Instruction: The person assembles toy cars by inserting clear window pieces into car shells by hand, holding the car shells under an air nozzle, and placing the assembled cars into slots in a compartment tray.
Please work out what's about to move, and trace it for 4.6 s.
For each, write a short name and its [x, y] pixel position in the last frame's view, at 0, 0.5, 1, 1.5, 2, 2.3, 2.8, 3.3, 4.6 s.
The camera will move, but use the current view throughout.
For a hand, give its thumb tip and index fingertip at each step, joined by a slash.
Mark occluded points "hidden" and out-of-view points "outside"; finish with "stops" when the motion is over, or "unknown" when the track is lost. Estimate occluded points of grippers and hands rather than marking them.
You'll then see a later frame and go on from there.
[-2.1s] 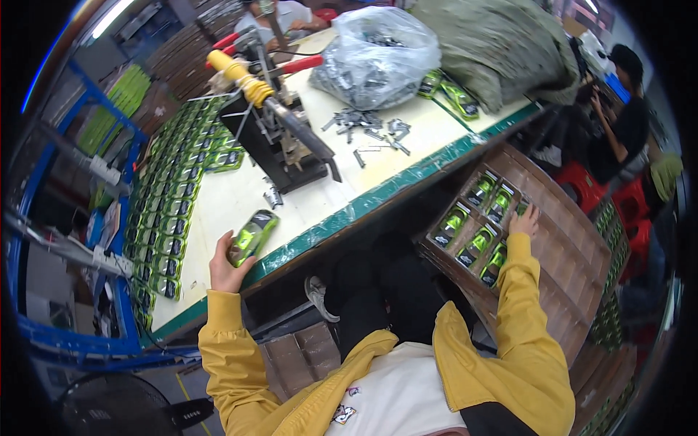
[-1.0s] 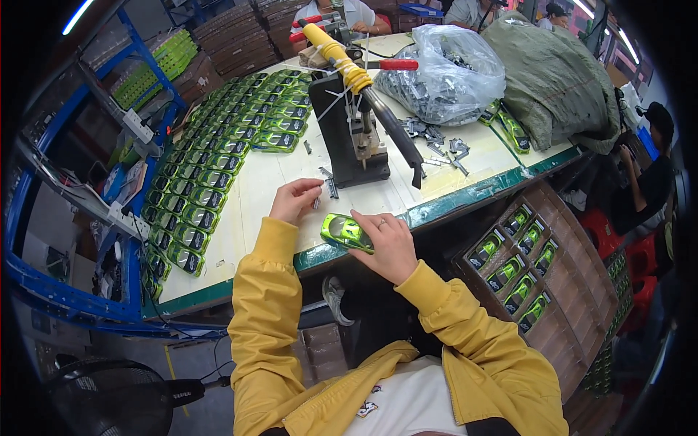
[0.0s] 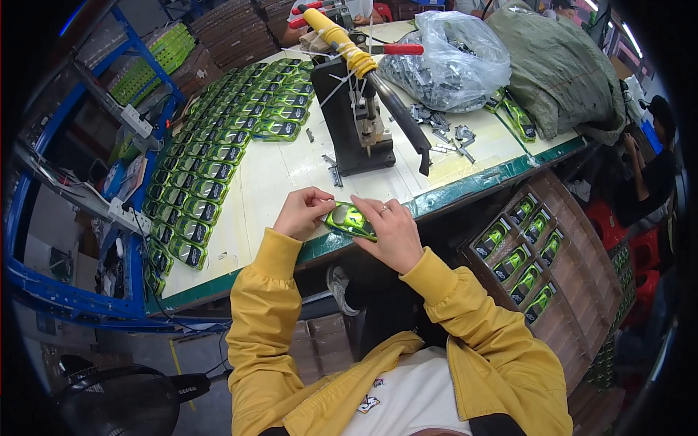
green toy car shell: [351, 220] [346, 219] [344, 217] [369, 240] [442, 213] [457, 213] [463, 210] [461, 209] [455, 208]
green toy car shell: [276, 131] [276, 131] [276, 131] [279, 139] [271, 174] stops
left hand: [333, 205]/[332, 201] [327, 207]/[325, 205] [290, 154]/[289, 152] [270, 150]/[271, 131] [328, 169]/[327, 164] [319, 164]/[321, 162] [313, 162]/[314, 160] unknown
right hand: [362, 237]/[357, 197] [350, 233]/[329, 217] [350, 235]/[331, 215] [361, 258]/[348, 229] [446, 189]/[424, 184] [455, 185]/[432, 179] [455, 182]/[432, 174] [456, 180]/[434, 174] [445, 182]/[420, 175]

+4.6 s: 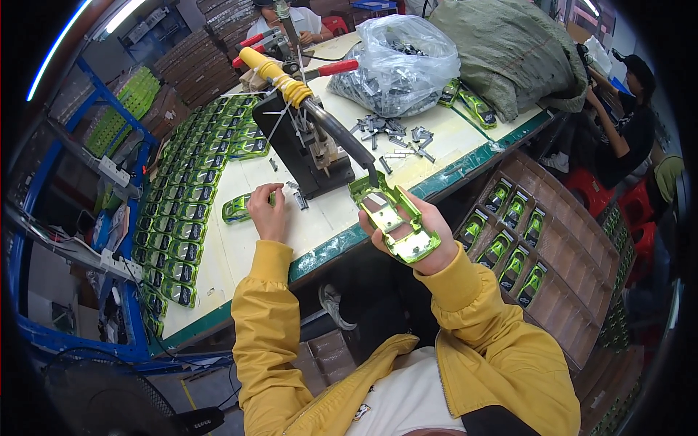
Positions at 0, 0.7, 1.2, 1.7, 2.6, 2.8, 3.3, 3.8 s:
green toy car shell: [395, 218] [396, 217] [391, 219] [384, 220] [536, 247] [554, 236] [546, 243] [546, 243]
green toy car shell: [244, 207] [244, 207] [244, 207] [244, 207] [244, 207] [244, 207] [244, 207] [276, 231]
green toy car shell: [249, 147] [249, 147] [249, 147] [249, 147] [242, 164] [241, 168] [269, 204] [251, 217]
left hand: [276, 189]/[278, 187] [276, 190]/[278, 188] [276, 190]/[277, 188] [278, 191]/[279, 189] [248, 155]/[239, 141] [246, 177]/[232, 161] [260, 213]/[249, 200] [289, 195]/[290, 191]
right hand: [400, 189]/[373, 188] [404, 187]/[376, 188] [403, 187]/[373, 191] [403, 186]/[372, 189] [540, 238]/[546, 230] [552, 238]/[563, 230] [428, 248]/[425, 234] [274, 253]/[266, 236]

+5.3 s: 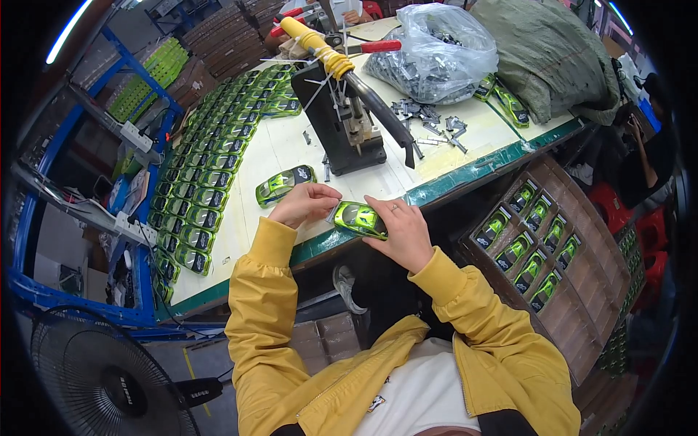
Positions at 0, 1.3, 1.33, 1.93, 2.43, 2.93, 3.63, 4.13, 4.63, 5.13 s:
green toy car shell: [361, 219] [349, 222] [350, 222] [352, 221] [348, 222] [357, 217] [354, 217] [355, 216] [354, 219] [421, 222]
left hand: [336, 202]/[339, 198] [336, 204]/[323, 198] [337, 206]/[322, 200] [337, 217]/[326, 214] [333, 221]/[329, 218] [291, 168]/[287, 163] [340, 201]/[337, 198] [346, 202]/[335, 195] [334, 180]/[335, 179] [326, 174]/[329, 171]
right hand: [370, 239]/[370, 199] [362, 235]/[335, 200] [361, 235]/[335, 200] [362, 235]/[338, 209] [360, 236]/[341, 210] [359, 235]/[340, 216] [365, 232]/[345, 218] [361, 237]/[344, 217] [360, 235]/[343, 215] [429, 200]/[414, 183]

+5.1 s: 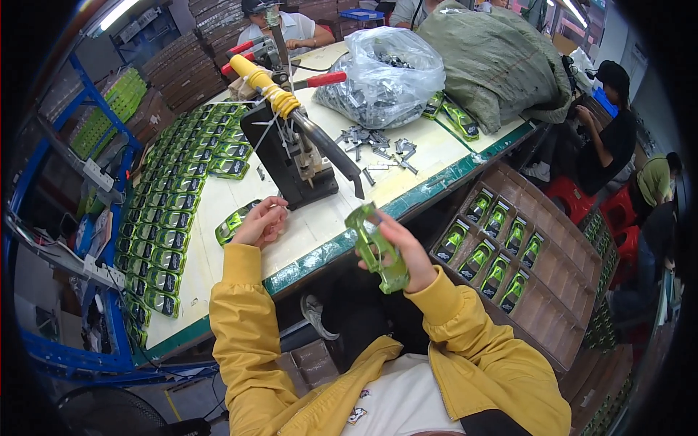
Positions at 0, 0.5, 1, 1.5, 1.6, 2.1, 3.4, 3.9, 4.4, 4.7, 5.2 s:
green toy car shell: [377, 247] [382, 229] [383, 228] [387, 225] [388, 226] [389, 226] [382, 228] [379, 228] [374, 229] [374, 227] [410, 235]
left hand: [281, 209]/[285, 205] [281, 210]/[284, 205] [282, 210]/[285, 207] [284, 211]/[286, 207] [284, 212]/[286, 207] [283, 212]/[286, 209] [283, 212]/[287, 208] [283, 213]/[287, 208] [285, 213]/[288, 209] [285, 213]/[288, 210] [239, 181]/[239, 174]
right hand: [383, 225]/[367, 210] [395, 200]/[367, 201] [395, 200]/[368, 201] [395, 200]/[370, 200] [395, 200]/[370, 200] [395, 200]/[370, 199] [384, 203]/[359, 206] [383, 204]/[357, 206] [384, 203]/[359, 202] [384, 201]/[360, 199] [404, 213]/[381, 217]

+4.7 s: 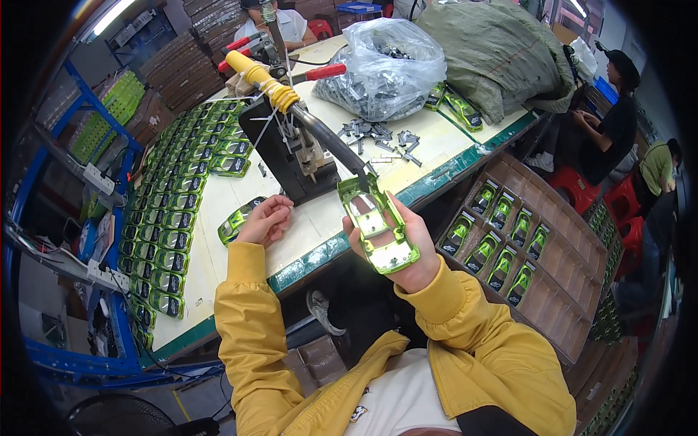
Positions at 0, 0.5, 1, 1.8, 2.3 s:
green toy car shell: [377, 223] [414, 230] [545, 285] [537, 303] [537, 303]
green toy car shell: [241, 219] [241, 219] [241, 219] [241, 219] [292, 261]
green toy car shell: [229, 165] [229, 165] [218, 171] [242, 218] [256, 215]
left hand: [287, 210]/[291, 206] [240, 179]/[240, 172] [211, 179]/[209, 155] [239, 239]/[227, 220] [261, 170]/[254, 180]
right hand: [387, 195]/[362, 193] [408, 207]/[384, 211] [535, 285]/[549, 275] [300, 282]/[276, 257] [295, 276]/[279, 244]

